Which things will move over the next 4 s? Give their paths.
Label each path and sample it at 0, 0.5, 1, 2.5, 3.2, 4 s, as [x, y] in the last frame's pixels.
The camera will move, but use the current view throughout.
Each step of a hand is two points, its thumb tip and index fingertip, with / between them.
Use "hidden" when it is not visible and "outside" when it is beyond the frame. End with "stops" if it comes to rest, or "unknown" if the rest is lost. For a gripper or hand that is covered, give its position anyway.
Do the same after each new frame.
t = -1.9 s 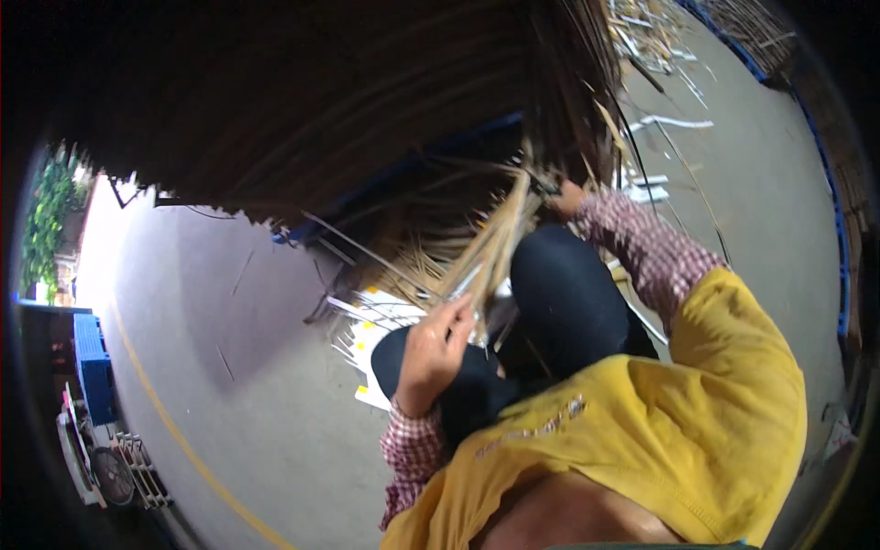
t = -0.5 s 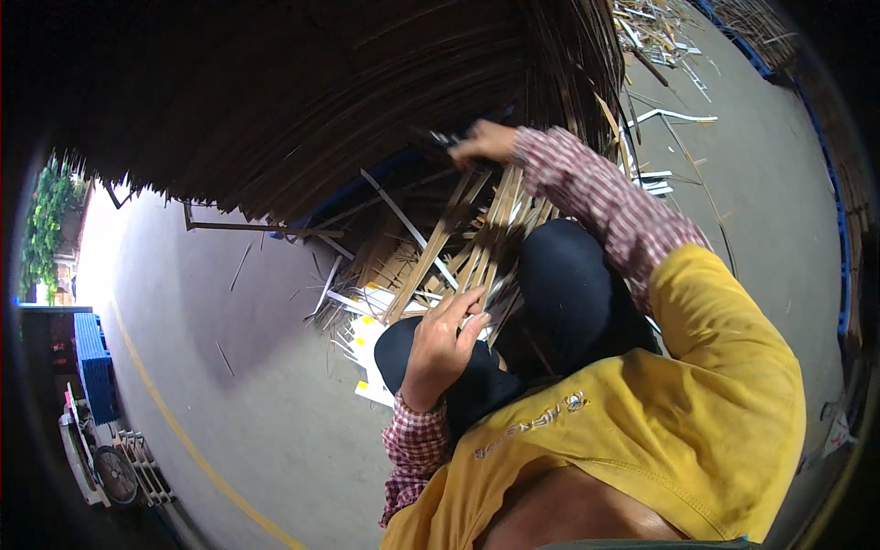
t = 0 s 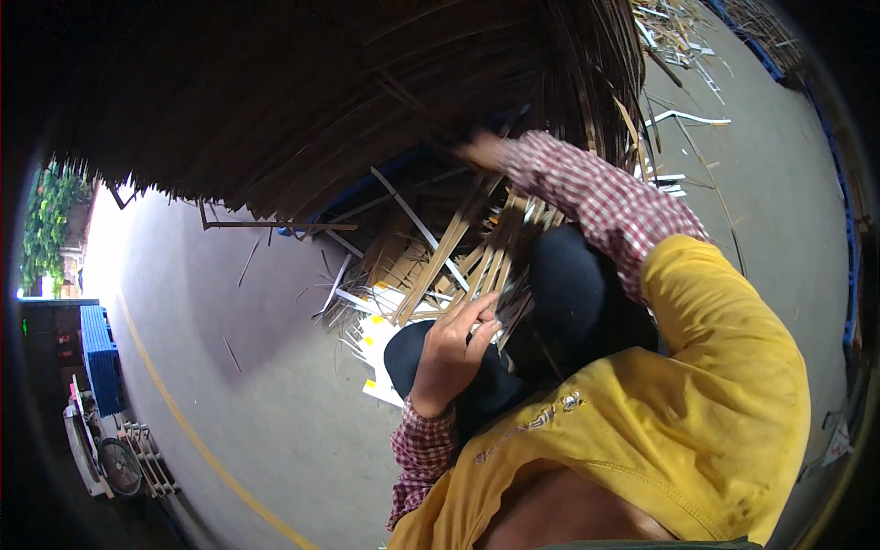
green-handled knife: [448, 140] [497, 155] [410, 96] [540, 195] hidden hidden
bunch of brown cardboard trim strips: [498, 234] [498, 234] [498, 234] [490, 240] [480, 230] [480, 230]
right hand: [452, 144]/[460, 136] [508, 181]/[516, 188] [408, 108]/[429, 126] [539, 201]/[548, 198] [412, 137]/[420, 136] [403, 123]/[412, 126]

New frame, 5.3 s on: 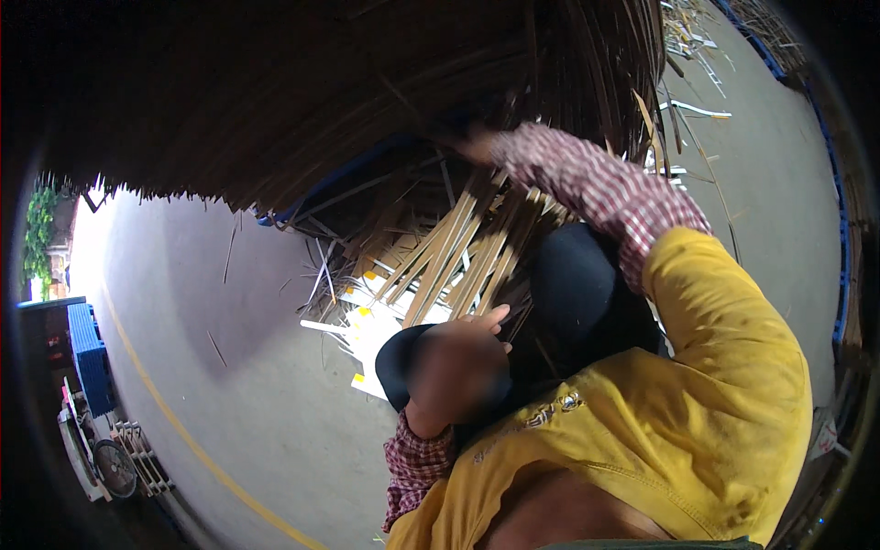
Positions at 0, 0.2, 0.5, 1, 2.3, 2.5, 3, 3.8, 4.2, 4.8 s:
green-handled knife: [448, 140] [536, 174] [450, 131] hidden [522, 183] [517, 196] [416, 88] [524, 192] [424, 110] [489, 174]
bunch of brown cardboard trim strips: [478, 241] [493, 239] [486, 233] [486, 233] [477, 240] [480, 239] [493, 238] [493, 245] [489, 241] [500, 244]
left hand: [503, 351]/[502, 312] [506, 349]/[505, 312] [500, 346]/[503, 311] [507, 352]/[507, 314] [450, 342]/[445, 313] [377, 173]/[363, 147] [474, 189]/[470, 180] [458, 186]/[453, 164] [447, 207]/[444, 194] [465, 211]/[464, 201]
right hand: [449, 137]/[462, 128] [544, 191]/[554, 184] [465, 148]/[478, 140] [404, 110]/[415, 122] [500, 172]/[500, 153] [526, 208]/[537, 205] [417, 96]/[430, 113] [532, 209]/[536, 202] [421, 127]/[433, 134] [510, 185]/[519, 183]

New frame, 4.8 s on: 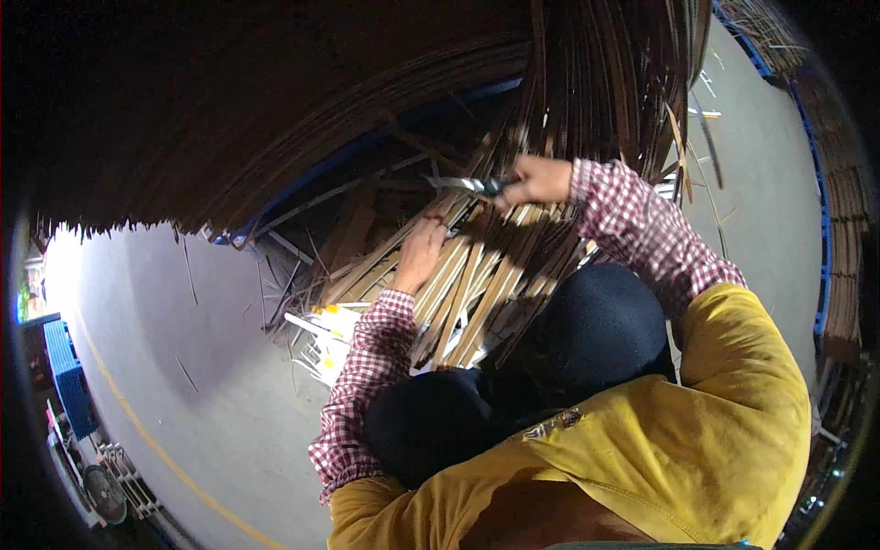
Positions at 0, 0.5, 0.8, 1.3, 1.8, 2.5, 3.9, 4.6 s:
green-handled knife: [478, 186] [460, 176] [496, 205] [426, 147] [437, 153] [506, 202] [450, 174] [425, 154]
bunch of brown cardboard trim strips: [488, 264] [472, 269] [485, 269] [472, 271] [483, 269] [479, 262] [483, 274] [474, 270]
left hand: [448, 227]/[446, 214] [412, 203]/[398, 182] [448, 227]/[449, 214] [409, 210]/[402, 194] [439, 232]/[434, 214] [415, 201]/[402, 176] [458, 257]/[451, 227] [408, 216]/[393, 195]
right hand: [504, 200]/[513, 196] [464, 186]/[467, 171] [510, 216]/[519, 213] [424, 164]/[429, 150] [456, 168]/[474, 166] [507, 213]/[521, 205] [466, 187]/[481, 186] [432, 172]/[445, 182]

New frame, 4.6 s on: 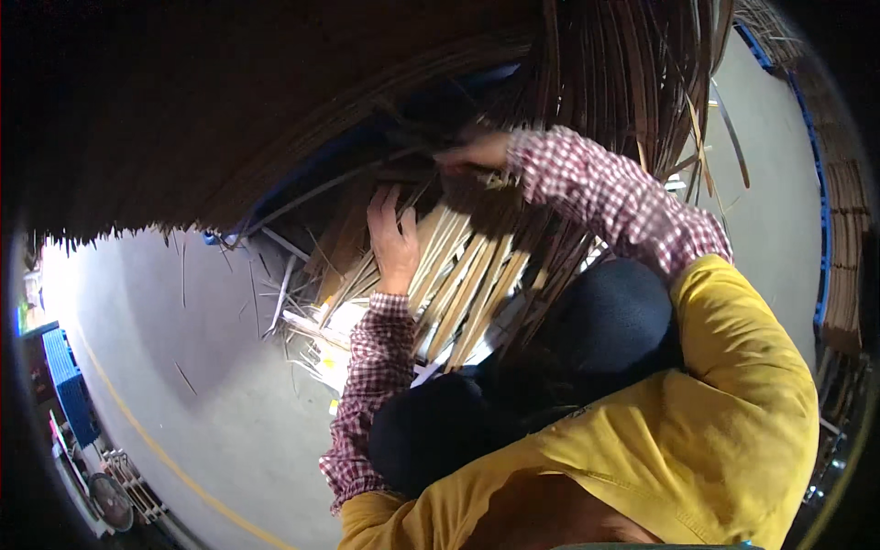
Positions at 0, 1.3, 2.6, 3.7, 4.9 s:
green-handled knife: [429, 142] [399, 111] [410, 114] [415, 120] [494, 186]
left hand: [412, 208]/[396, 186] [447, 236]/[441, 215] [438, 245]/[432, 218] [435, 237]/[430, 211] [427, 214]/[415, 190]
right hand: [437, 160]/[450, 171] [400, 130]/[422, 138] [416, 122]/[435, 139] [415, 133]/[432, 149] [502, 199]/[509, 186]

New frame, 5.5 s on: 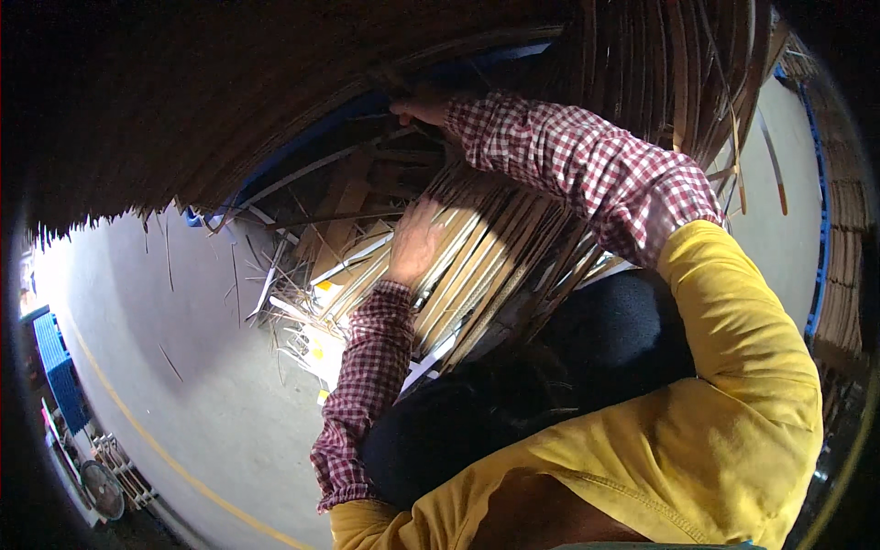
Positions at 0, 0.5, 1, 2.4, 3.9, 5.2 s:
green-handled knife: [392, 89] [471, 172] [474, 163] [468, 118] [521, 156] [454, 100]
bunch of brown cardboard trim strips: [484, 254] [481, 252] [489, 269] [496, 256] [499, 242] [503, 252]
left hand: [438, 227]/[432, 201] [398, 183]/[379, 155] [418, 151]/[410, 121] [443, 228]/[443, 204] [443, 221]/[447, 207] [462, 214]/[456, 186]
right hand: [389, 112]/[404, 127] [482, 183]/[492, 162] [496, 189]/[505, 185] [455, 124]/[467, 147] [527, 167]/[535, 155] [456, 120]/[473, 133]

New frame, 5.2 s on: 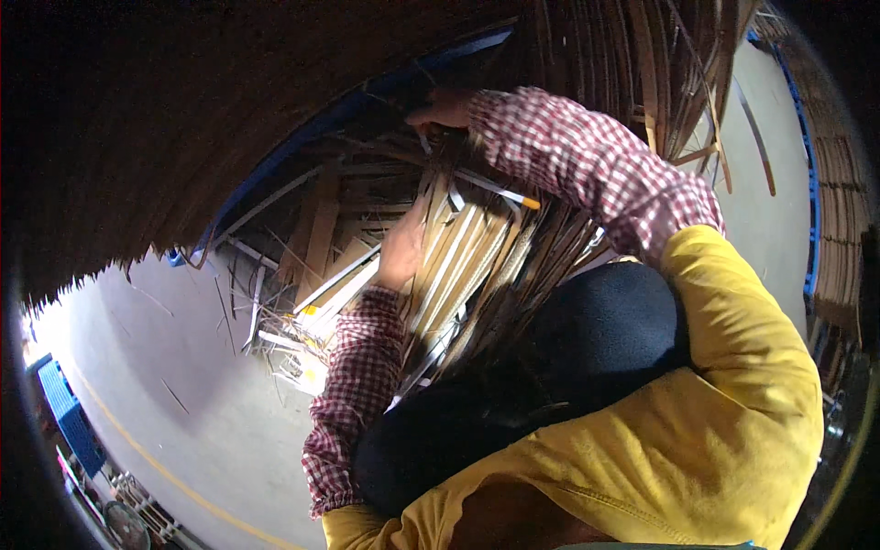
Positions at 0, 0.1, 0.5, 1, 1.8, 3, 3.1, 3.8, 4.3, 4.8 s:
green-handled knife: [403, 107] [383, 112] [392, 119] [408, 131] [448, 248] [573, 282] [542, 359] [486, 358] [467, 358] [671, 284]
bunch of brown cardboard trim strips: [470, 254] [469, 254] [462, 253] [464, 254] [447, 268] stops
left hand: [424, 221]/[417, 194] [424, 226]/[419, 197] [396, 216]/[384, 192] [410, 236]/[408, 217] [320, 238]/[306, 223] unknown
right hand: [406, 128]/[426, 137] [384, 125]/[405, 135] [408, 145]/[410, 141] [416, 146]/[437, 137] [476, 252]/[476, 238] [618, 340]/[595, 304] [580, 407]/[567, 363] [503, 406]/[504, 377] [490, 385]/[503, 355] [675, 359]/[678, 326]

